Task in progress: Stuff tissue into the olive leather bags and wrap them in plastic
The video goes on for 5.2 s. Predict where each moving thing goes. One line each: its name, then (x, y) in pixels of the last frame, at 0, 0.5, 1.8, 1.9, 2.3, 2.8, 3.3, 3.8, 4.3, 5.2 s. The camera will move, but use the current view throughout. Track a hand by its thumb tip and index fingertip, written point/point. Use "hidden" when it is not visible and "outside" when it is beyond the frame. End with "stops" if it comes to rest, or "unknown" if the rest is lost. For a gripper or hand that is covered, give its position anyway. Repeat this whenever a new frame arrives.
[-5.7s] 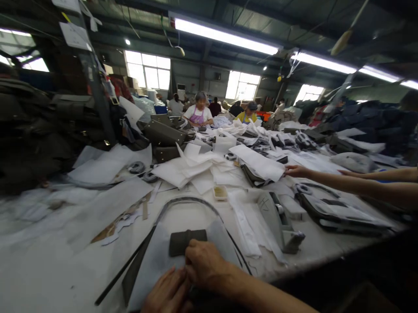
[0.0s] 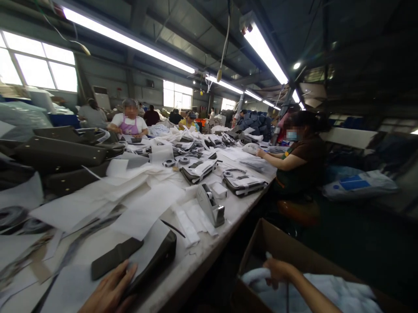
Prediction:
olive leather handbag: (118, 270) (113, 278) (114, 270) (115, 268) (110, 269) (104, 273) stops
large white wrapping sheet: (149, 208) (149, 208) (149, 208) (149, 208) (149, 208) (136, 193) (107, 184) (2, 237) outside outside
white foam roll: (257, 275) (267, 227) hidden hidden hidden hidden hidden hidden hidden hidden
left hand: (126, 293)/(133, 271) (116, 297)/(133, 265) (120, 293)/(132, 267) (120, 293)/(132, 268) (121, 295)/(132, 271) (123, 294)/(130, 273) (121, 296)/(130, 273) (118, 299)/(130, 274) (116, 297)/(128, 273) (126, 290)/(133, 269)
right hand: (274, 287)/(270, 281) (265, 209)/(258, 212) (113, 306)/(114, 312) (111, 308)/outside (133, 242)/(128, 238) (148, 190)/(150, 192) (73, 206)/(62, 193) outside (33, 263)/(3, 260) (140, 260)/(136, 250)

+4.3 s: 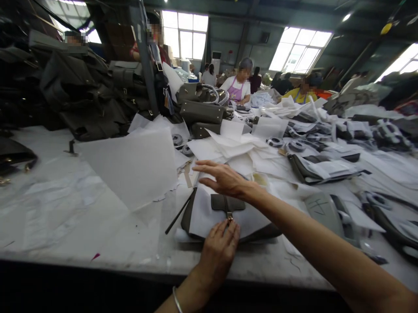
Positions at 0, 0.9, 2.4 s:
left hand: (235, 240)/(241, 227) (240, 241)/(245, 228) (244, 247)/(247, 229)
right hand: (202, 180)/(192, 168) (247, 223)/(242, 210) (255, 240)/(243, 235)

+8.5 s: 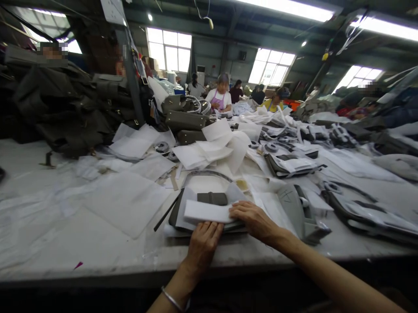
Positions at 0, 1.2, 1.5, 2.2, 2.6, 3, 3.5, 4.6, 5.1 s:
right hand: (240, 216)/(229, 219) (222, 231)/(214, 211) (222, 229)/(216, 211) (219, 227)/(214, 218) (224, 227)/(221, 208) (225, 230)/(220, 211) (225, 229)/(221, 213) (228, 241)/(225, 216) (229, 231)/(224, 213)

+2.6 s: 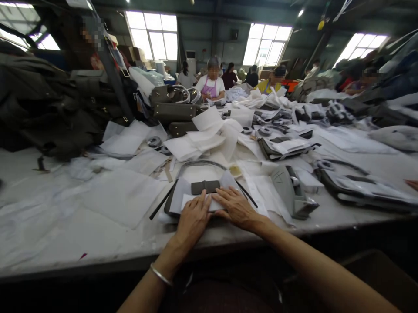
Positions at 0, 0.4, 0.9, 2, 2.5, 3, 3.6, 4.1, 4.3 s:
olive leather handbag: (204, 197) (204, 197) (204, 197) (204, 197) (204, 197) (194, 194) (197, 196) stops
folded white foam pad: (202, 203) (203, 203) (203, 205) (206, 202) (202, 200) (195, 193) (194, 200) (200, 199) (200, 199)
left hand: (207, 209)/(211, 195) (211, 210)/(211, 195) (210, 213)/(217, 205) (214, 214)/(220, 200) (212, 210)/(217, 202) (201, 203)/(212, 193) (200, 209)/(209, 201) stops
right hand: (217, 211)/(213, 194) (217, 214)/(212, 197) (218, 213)/(214, 198) (220, 223)/(217, 201) (222, 215)/(216, 199) (217, 201)/(212, 190) (220, 199)/(218, 192) (237, 177)/(236, 172) (256, 176)/(257, 178)

